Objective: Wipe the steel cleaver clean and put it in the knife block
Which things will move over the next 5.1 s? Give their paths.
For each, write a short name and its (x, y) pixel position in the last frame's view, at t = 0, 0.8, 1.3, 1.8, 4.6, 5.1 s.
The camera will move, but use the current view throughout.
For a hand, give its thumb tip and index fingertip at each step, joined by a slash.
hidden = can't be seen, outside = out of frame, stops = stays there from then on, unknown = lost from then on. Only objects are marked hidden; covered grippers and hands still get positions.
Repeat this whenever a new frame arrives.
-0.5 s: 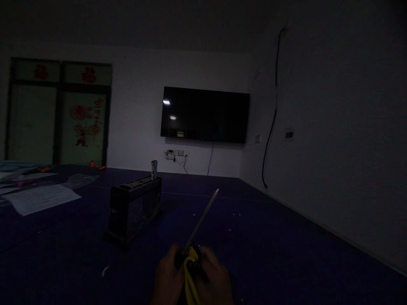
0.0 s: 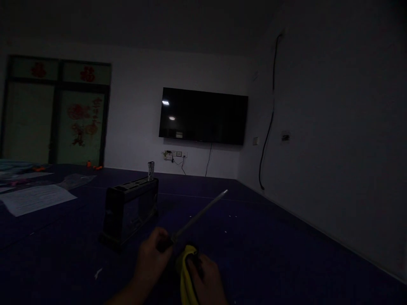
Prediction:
honing steel with black handle: (193, 220) (96, 154) (99, 157) (122, 151) (139, 174) (139, 174)
yellow and gray cloth: (188, 275) (192, 283) (194, 282) (193, 279) (184, 280) (182, 276)
left hand: (172, 242)/(168, 241) (85, 145)/(87, 145) (87, 147)/(93, 149) (118, 137)/(125, 139) unknown
right hand: (190, 258)/(187, 264) (189, 265)/(187, 271) (190, 264)/(188, 272) (189, 265)/(189, 273) (184, 277)/(184, 280) (181, 282)/(183, 280)

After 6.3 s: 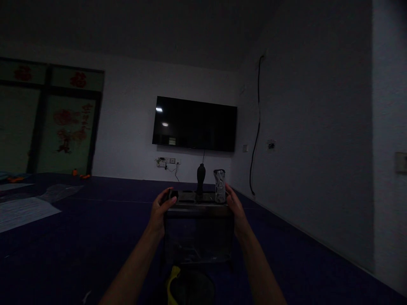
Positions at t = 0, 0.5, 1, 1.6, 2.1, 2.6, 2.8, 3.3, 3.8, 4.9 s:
honing steel with black handle: (200, 186) (205, 190) (245, 190) (252, 195) (247, 194) stops
yellow and gray cloth: (189, 286) (189, 286) (189, 286) (189, 286) (189, 286) (189, 286) (189, 286) (189, 286) (223, 269) (272, 274)
black knife block: (199, 229) (206, 231) (250, 226) (251, 232) (248, 230) stops
steel cleaver: (220, 193) (223, 197) (257, 198) (259, 203) (254, 202) stops
left hand: (176, 198)/(172, 190) (174, 201)/(168, 187) (154, 191)/(157, 191) (161, 199)/(160, 196) (169, 201)/(162, 196) (169, 201)/(164, 195) (169, 201)/(163, 196) (172, 194)/(168, 201) (173, 191)/(171, 199) (176, 191)/(178, 205)
right hand: (226, 197)/(223, 185) (231, 198)/(234, 186) (263, 203)/(281, 197) (264, 208)/(285, 210) (258, 205)/(276, 205) (253, 203)/(269, 204) (252, 201)/(275, 200) (182, 248)/(185, 248) (228, 227)/(219, 230) (254, 215)/(254, 222)

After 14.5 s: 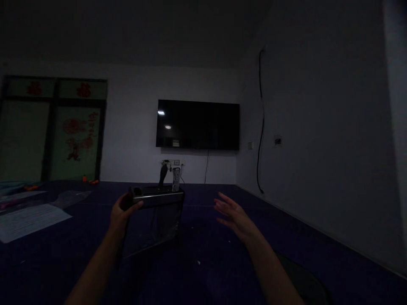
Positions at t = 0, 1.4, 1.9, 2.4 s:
honing steel with black handle: (162, 181) (144, 187) stops
yellow and gray cloth: (300, 280) hidden (285, 280) (254, 235)
black knife block: (153, 221) (140, 224) stops
steel cleaver: (176, 185) (157, 185) stops
left hand: (142, 202)/(133, 193) (137, 206)/(118, 208) stops

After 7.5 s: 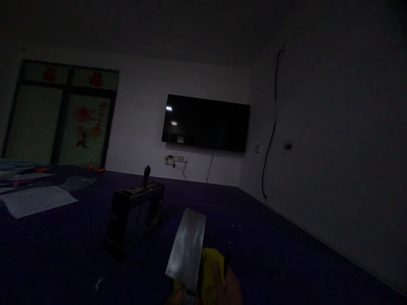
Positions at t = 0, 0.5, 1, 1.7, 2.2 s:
yellow and gray cloth: (214, 271) (205, 277) (194, 272) (195, 279) (192, 280)
right hand: (213, 267)/(211, 261) (206, 289)/(198, 280) outside/(186, 286) outside/(184, 293) outside/(184, 296)

